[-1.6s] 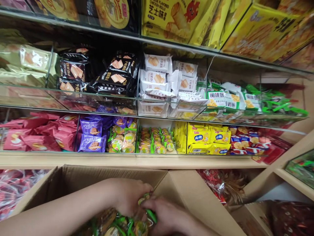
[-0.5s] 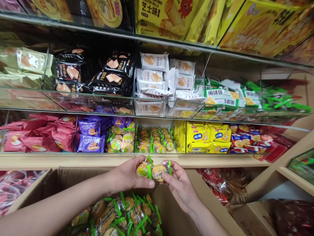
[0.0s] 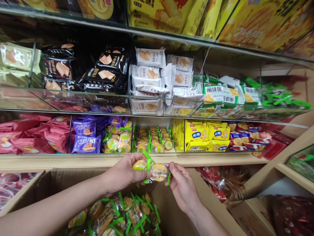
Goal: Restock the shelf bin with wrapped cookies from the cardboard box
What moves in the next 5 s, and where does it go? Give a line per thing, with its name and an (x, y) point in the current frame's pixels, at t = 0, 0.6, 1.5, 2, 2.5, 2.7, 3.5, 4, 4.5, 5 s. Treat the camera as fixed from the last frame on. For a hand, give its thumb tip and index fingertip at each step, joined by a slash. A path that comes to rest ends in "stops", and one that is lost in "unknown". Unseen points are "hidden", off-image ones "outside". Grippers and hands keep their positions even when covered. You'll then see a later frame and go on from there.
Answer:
green-edged wrapped cookie: (159, 172) (157, 172) (156, 183) (168, 143) (169, 147) (168, 147) hidden hidden hidden hidden
green-edged wrapped cookie: (141, 166) (138, 162) (143, 176) (151, 171) (153, 178) (152, 181) (152, 182) (152, 185) (151, 161) (157, 146)
left hand: (154, 175)/(151, 167) (153, 172)/(147, 159) (153, 193)/(151, 175) (153, 184)/(153, 178) (153, 192)/(155, 185) (153, 194)/(155, 189) (153, 196)/(154, 191) (154, 200)/(155, 194) (152, 166)/(160, 154) (162, 154)/(157, 149)
right hand: (171, 165)/(166, 167) (164, 183)/(168, 161) (156, 190)/(159, 178) (174, 141)/(172, 140) (166, 145)/(169, 143) (165, 146)/(167, 144) (158, 151)/(156, 144) (156, 148)/(153, 144) (171, 146)/(165, 143) (164, 142)/(165, 140)

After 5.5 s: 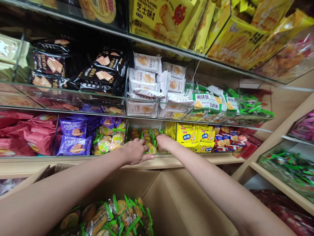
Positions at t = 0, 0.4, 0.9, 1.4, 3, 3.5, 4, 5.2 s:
green-edged wrapped cookie: (150, 149) (147, 152) (155, 171) (161, 143) (161, 149) stops
green-edged wrapped cookie: hidden hidden hidden hidden hidden hidden (128, 213) (150, 184)
left hand: (155, 157)/(151, 149) (151, 132)/(157, 141) (165, 167)/(157, 164) unknown
right hand: (155, 145)/(156, 144) (154, 157)/(153, 142) (162, 173)/(164, 164) (166, 142)/(165, 139) unknown

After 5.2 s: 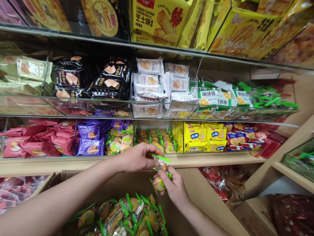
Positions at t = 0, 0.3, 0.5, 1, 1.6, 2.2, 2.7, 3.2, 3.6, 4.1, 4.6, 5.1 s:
green-edged wrapped cookie: (161, 162) (161, 164) (161, 163) (159, 169) (158, 166) (156, 151) (159, 161) (159, 157) (149, 128) hidden hidden hidden
green-edged wrapped cookie: (159, 182) (170, 185) (167, 182) (167, 182) (162, 190) (168, 166) (165, 165) (164, 161) (150, 128) hidden hidden hidden
left hand: (162, 165)/(164, 162) (158, 164)/(159, 165) (156, 163)/(157, 167) (154, 170)/(160, 164) (167, 163)/(162, 158) (160, 149)/(157, 145) (167, 175)/(164, 158) (165, 164)/(162, 147) (156, 181)/(155, 172) (153, 194)/(152, 186) (151, 199)/(152, 192) (146, 202)/(150, 194)
right hand: (160, 171)/(157, 170) (172, 163)/(162, 161) (167, 164)/(164, 160) (166, 168)/(164, 167) (159, 172)/(156, 172) (171, 167)/(172, 158) (168, 169)/(171, 164) (164, 169)/(165, 157) (148, 130)/(152, 123) (142, 130)/(144, 121) (143, 131)/(141, 121) (145, 132)/(142, 121)

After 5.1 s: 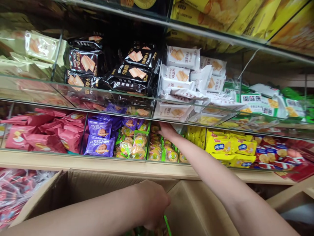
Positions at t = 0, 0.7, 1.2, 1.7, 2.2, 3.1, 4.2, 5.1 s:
green-edged wrapped cookie: hidden hidden hidden hidden outside (197, 201) (195, 199) (199, 199)
green-edged wrapped cookie: hidden hidden hidden hidden (166, 201) (182, 162) (182, 163) (183, 165)
green-edged wrapped cookie: hidden hidden hidden hidden (152, 211) (162, 171) (168, 176) (166, 175)
left hand: (164, 223)/(165, 209) (149, 202)/(152, 201) (165, 213)/(167, 197) (171, 215)/(171, 196) (166, 223)/(191, 186) (186, 155)/(182, 157) (193, 172)/(185, 157) (190, 166)/(183, 156)
right hand: (157, 132)/(154, 120) (167, 155)/(167, 153) outside unknown

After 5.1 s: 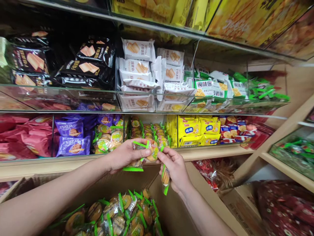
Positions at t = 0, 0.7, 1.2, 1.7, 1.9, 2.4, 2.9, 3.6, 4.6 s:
green-edged wrapped cookie: (165, 177) (146, 132) (146, 131) (146, 132) hidden hidden hidden hidden hidden
green-edged wrapped cookie: (152, 151) (138, 126) hidden hidden hidden hidden hidden hidden hidden
green-edged wrapped cookie: hidden hidden hidden hidden (143, 145) (149, 145) (151, 145) (149, 148) (139, 148)
green-edged wrapped cookie: (135, 163) (137, 174) (134, 176) (133, 172) (131, 164) (131, 164) (131, 161) (128, 162) (132, 173)
left hand: (154, 151)/(152, 144) (152, 165)/(150, 160) (150, 168)/(151, 164) (149, 160)/(149, 154) (148, 148)/(145, 144) (144, 138)/(148, 146) (150, 150)/(147, 135) (147, 150)/(139, 151) (142, 147)/(144, 147)
right hand: (158, 153)/(159, 152) (139, 125)/(142, 122) (136, 128)/(139, 122) (136, 121)/(139, 120) (141, 123)/(142, 130) (154, 148)/(154, 141) (162, 144)/(160, 139) (159, 149)/(160, 148) (144, 143)/(144, 141)

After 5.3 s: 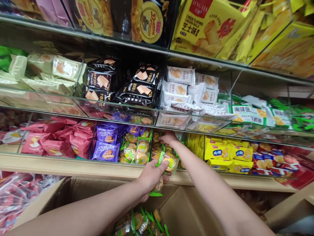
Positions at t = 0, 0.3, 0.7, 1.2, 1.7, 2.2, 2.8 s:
green-edged wrapped cookie: (168, 162) (170, 163) (169, 162) (172, 154) (166, 142) (170, 142) hidden
green-edged wrapped cookie: (158, 186) (158, 185) (157, 183) (164, 188) (164, 191) (163, 183) (173, 174)
left hand: (170, 160)/(169, 164) (170, 161)/(170, 165) (170, 161)/(169, 165) (173, 163)/(168, 161) (175, 173)/(170, 164) (168, 158)/(171, 166) (170, 148)/(176, 155)
right hand: (158, 134)/(160, 136) (156, 139)/(159, 136) (159, 138)/(162, 133) (173, 154)/(170, 154) (159, 142)/(160, 136) (167, 140)/(167, 136) (176, 180)/(174, 171)

